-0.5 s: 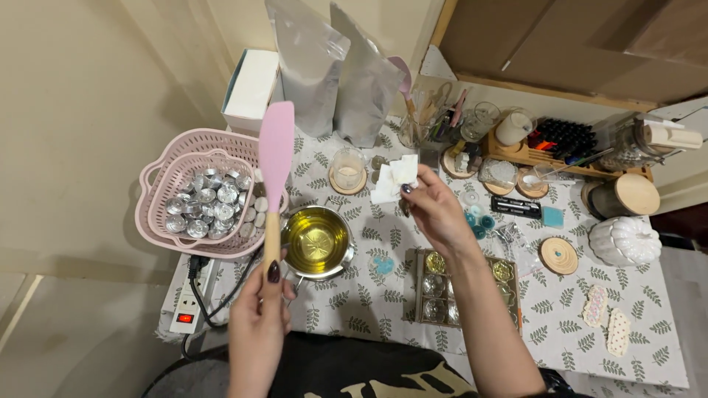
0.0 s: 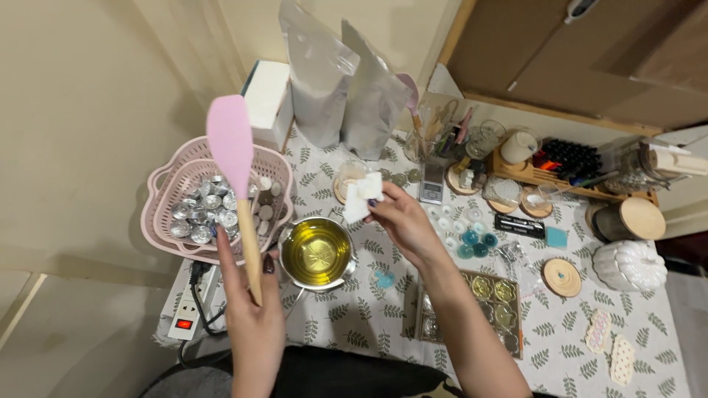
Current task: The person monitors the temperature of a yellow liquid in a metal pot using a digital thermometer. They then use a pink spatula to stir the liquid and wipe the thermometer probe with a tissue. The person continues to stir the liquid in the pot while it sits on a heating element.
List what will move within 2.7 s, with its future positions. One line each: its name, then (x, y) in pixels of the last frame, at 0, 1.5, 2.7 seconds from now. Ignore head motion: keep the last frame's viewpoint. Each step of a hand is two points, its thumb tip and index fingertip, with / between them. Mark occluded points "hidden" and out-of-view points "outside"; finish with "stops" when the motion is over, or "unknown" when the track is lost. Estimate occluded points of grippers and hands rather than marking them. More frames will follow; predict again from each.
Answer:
pink spatula with wooden handle: (240, 190) (220, 202) (212, 204)
small folded white tissue: (362, 196) (370, 229) hidden
left hand: (268, 272)/(222, 236) (238, 275)/(232, 256) (231, 268)/(214, 252)
right hand: (374, 205)/(368, 188) (375, 181)/(377, 171) (269, 105)/(269, 104)

